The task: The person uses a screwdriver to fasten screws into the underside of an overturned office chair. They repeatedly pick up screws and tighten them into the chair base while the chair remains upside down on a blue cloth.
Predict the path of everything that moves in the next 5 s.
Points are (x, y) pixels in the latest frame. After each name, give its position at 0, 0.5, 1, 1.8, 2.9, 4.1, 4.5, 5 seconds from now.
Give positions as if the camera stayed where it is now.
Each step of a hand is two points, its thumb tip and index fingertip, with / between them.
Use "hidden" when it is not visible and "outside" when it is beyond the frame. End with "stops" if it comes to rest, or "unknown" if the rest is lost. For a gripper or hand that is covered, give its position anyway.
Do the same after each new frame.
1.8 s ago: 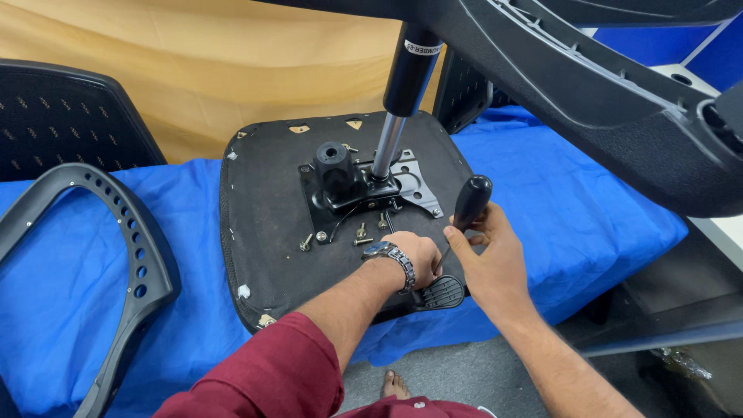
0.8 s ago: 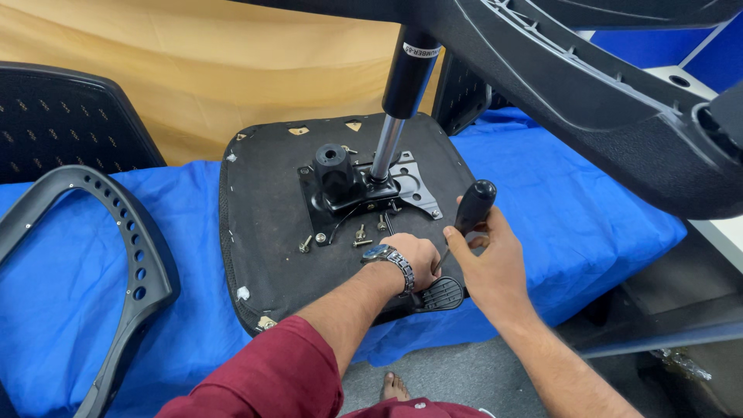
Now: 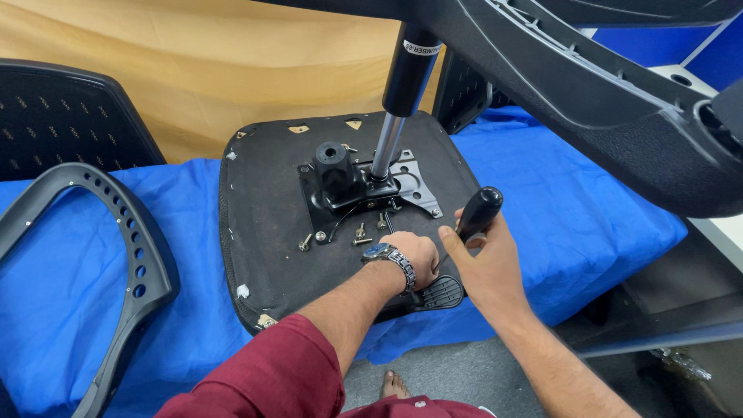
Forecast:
black-handled screwdriver: (470, 224) (469, 218) (474, 220) (467, 216) (473, 220) (475, 221) (475, 238) (479, 239)
right hand: (443, 230)/(461, 212) (447, 230)/(462, 205) (452, 227)/(467, 202) (453, 233)/(462, 207) (451, 236)/(461, 200) (447, 227)/(463, 217) (459, 246)/(465, 223) (466, 244)/(479, 224)

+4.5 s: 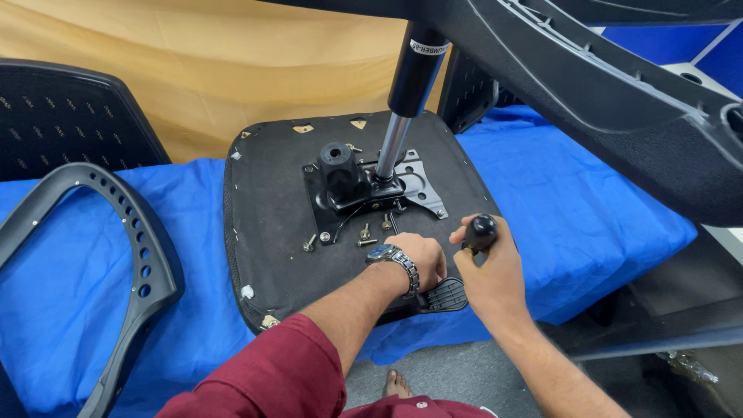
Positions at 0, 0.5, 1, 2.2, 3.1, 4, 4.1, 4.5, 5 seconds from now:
black-handled screwdriver: (478, 239) (482, 240) (466, 228) (251, 303) (373, 246) (390, 253) (390, 253) (390, 252) (378, 252)
silver screw: hidden hidden (390, 243) (175, 300) (283, 293) stops
left hand: (433, 280)/(440, 279) (425, 278)/(433, 278) (390, 242)/(390, 238) (214, 285)/(222, 283) (317, 281)/(323, 275) (340, 301)/(346, 295) stops
right hand: (462, 247)/(468, 224) (469, 245)/(482, 225) (446, 228)/(450, 214) (224, 293)/(218, 294) (359, 232)/(351, 233) (371, 256)/(383, 227) (372, 258)/(383, 228) (372, 256)/(383, 228) (355, 266)/(371, 233)

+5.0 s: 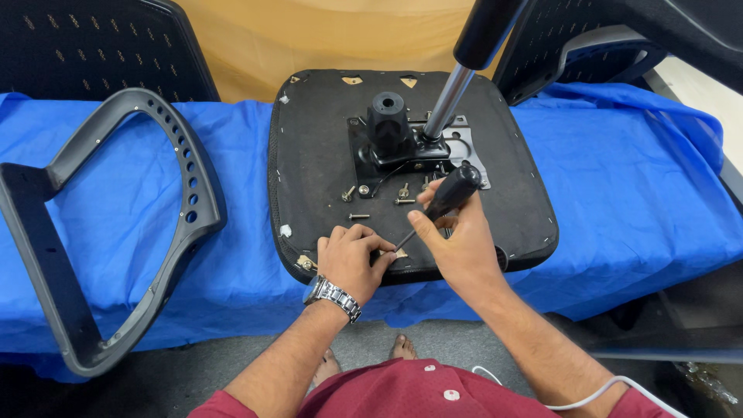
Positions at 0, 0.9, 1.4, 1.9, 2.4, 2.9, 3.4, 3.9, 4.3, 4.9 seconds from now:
black-handled screwdriver: (439, 207) (419, 202) (428, 206) (429, 203) (431, 206) (427, 207) (431, 201) (435, 201) (426, 195) (429, 206)
left hand: (392, 256)/(389, 250) (397, 261)/(399, 248) (397, 262)/(398, 252) stops
right hand: (413, 216)/(434, 187) (399, 216)/(409, 188) (407, 217)/(413, 193) (407, 218)/(419, 196) (408, 220)/(414, 196) (407, 221)/(411, 202) (409, 217)/(419, 192) (414, 216)/(422, 180) (408, 209)/(421, 174) (411, 218)/(420, 185)

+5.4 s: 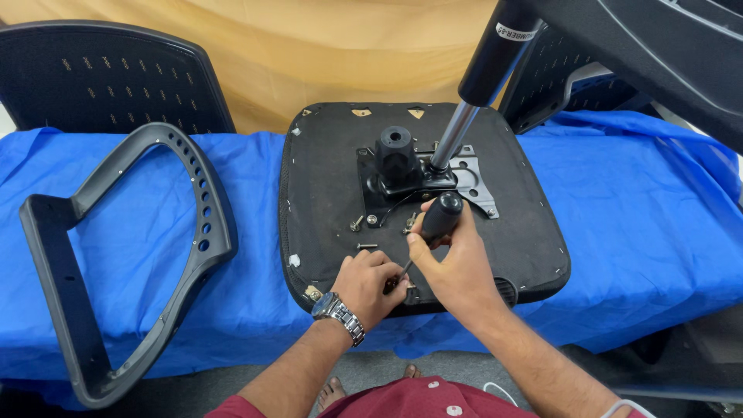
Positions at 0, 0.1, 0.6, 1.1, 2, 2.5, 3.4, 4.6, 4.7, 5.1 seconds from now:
right hand: (410, 239)/(425, 209) (399, 244)/(418, 221) (404, 242)/(418, 214) (406, 240)/(418, 203) (402, 243)/(413, 202) (405, 254)/(411, 216) (401, 246)/(415, 208) (415, 251)/(424, 209) (405, 254)/(419, 217) (409, 257)/(412, 216)

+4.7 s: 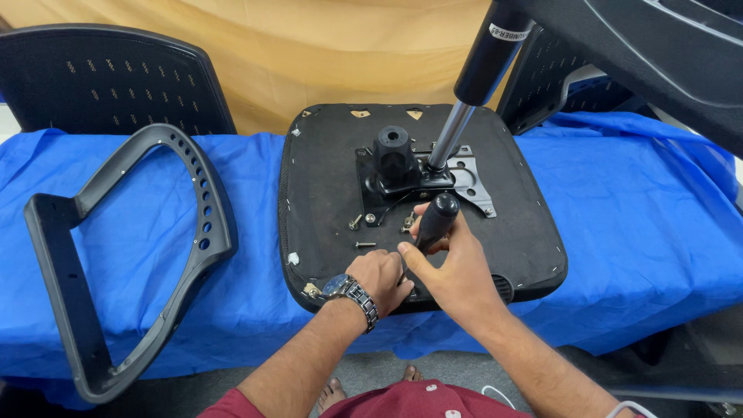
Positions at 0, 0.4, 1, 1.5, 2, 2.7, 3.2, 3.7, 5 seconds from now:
black-handled screwdriver: (428, 231) (425, 230) (420, 232) (417, 229) (422, 232) (424, 232) (418, 236) (421, 233) (448, 215)
left hand: (410, 284)/(392, 277) (404, 278)/(392, 280) (407, 281)/(395, 276) (404, 285)/(396, 273) (408, 277)/(397, 273) (410, 279)/(396, 277) (407, 277)/(396, 279) (406, 280)/(399, 263) (406, 268)/(397, 266)
right hand: (404, 248)/(418, 212) (408, 252)/(410, 212) (398, 251)/(406, 213) (400, 248)/(409, 212) (403, 247)/(410, 220) (405, 248)/(412, 218) (397, 257)/(405, 226) (391, 257)/(404, 222) (430, 226)/(447, 183)

